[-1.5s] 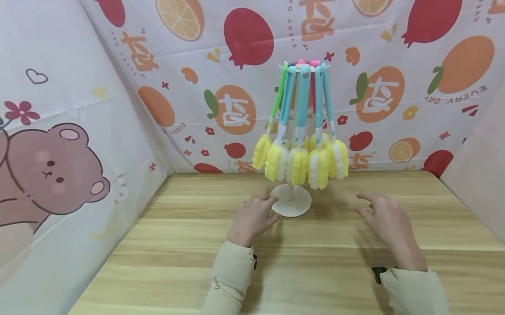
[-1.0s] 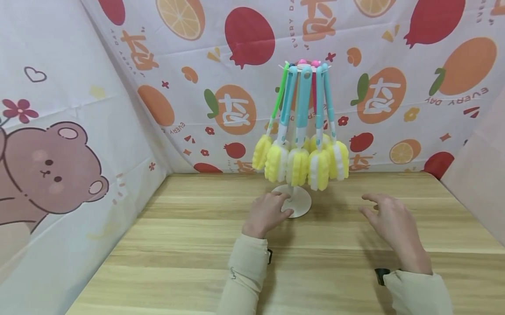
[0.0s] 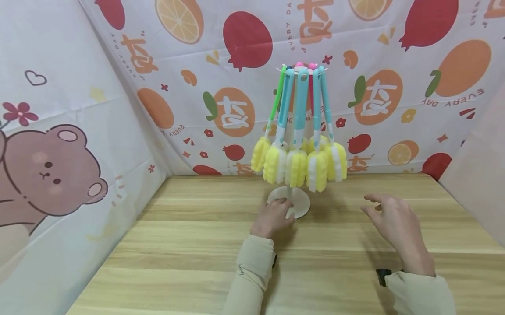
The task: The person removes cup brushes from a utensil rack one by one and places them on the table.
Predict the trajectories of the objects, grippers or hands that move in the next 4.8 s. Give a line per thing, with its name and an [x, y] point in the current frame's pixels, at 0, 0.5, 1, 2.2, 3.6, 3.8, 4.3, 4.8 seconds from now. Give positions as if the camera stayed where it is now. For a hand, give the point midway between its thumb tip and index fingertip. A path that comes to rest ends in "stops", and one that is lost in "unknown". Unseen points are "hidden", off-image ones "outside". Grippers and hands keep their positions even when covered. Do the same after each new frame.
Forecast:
left hand: [280, 211] [279, 215] [278, 218] [277, 225] [278, 225] unknown
right hand: [352, 204] [351, 204] [349, 204] [352, 204] [353, 179] [348, 172] [339, 165] [339, 160]

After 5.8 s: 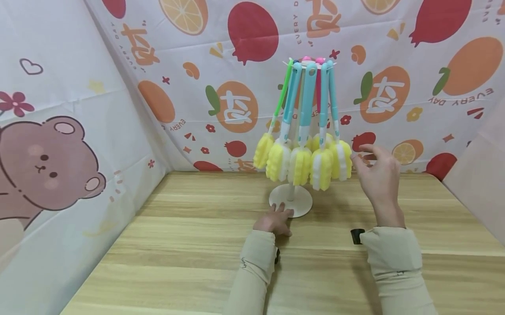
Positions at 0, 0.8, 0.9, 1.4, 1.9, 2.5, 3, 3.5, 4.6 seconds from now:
right hand: [344, 151] [340, 149] [339, 148] [336, 148] [333, 148] [331, 147] [328, 147] [325, 147] [321, 155]

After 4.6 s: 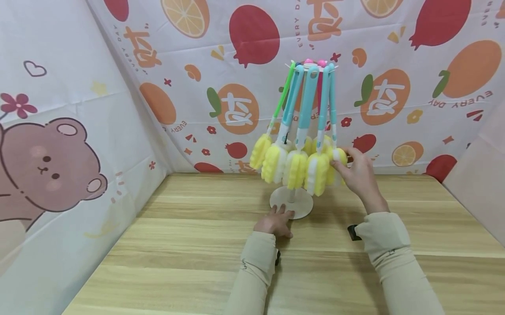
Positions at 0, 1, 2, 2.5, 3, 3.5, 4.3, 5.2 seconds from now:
blue-handled sponge cup brush: [334, 130] [335, 130] [342, 126] [346, 127] [351, 128] [352, 132] [359, 143] [365, 151]
right hand: [322, 156] [321, 143] [328, 143] [331, 142] [336, 143] [340, 145] [346, 155] [352, 161]

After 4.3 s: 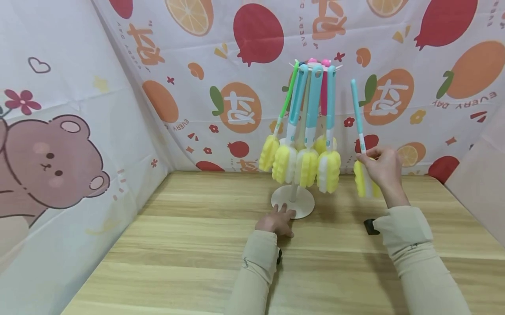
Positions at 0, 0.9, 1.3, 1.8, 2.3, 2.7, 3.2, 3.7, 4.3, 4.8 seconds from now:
blue-handled sponge cup brush: [362, 143] [368, 151] [371, 156] [373, 159] [378, 163] [380, 166] [384, 170] [388, 175] [391, 182] [394, 187]
right hand: [349, 155] [354, 161] [358, 166] [362, 169] [367, 173] [369, 175] [374, 179] [378, 183] [381, 190] [385, 198]

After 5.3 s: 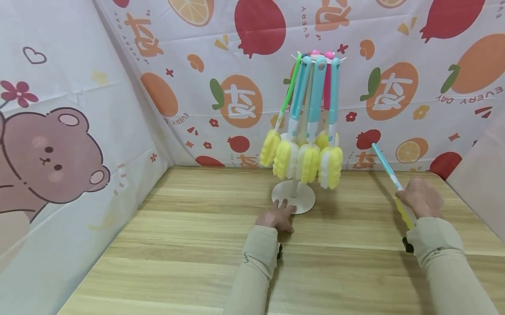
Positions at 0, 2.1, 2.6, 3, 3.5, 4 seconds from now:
blue-handled sponge cup brush: [398, 187] hidden [412, 210] stops

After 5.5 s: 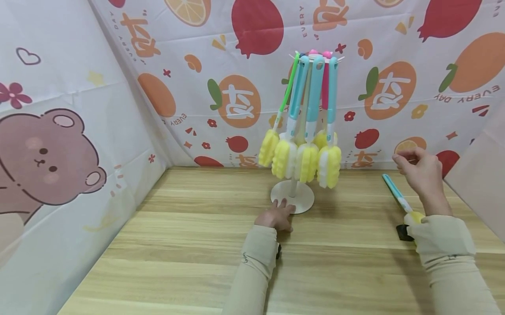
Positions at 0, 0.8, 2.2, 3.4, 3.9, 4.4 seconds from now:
right hand: [385, 154] [376, 146] [349, 136] [328, 133] [319, 130] [315, 130]

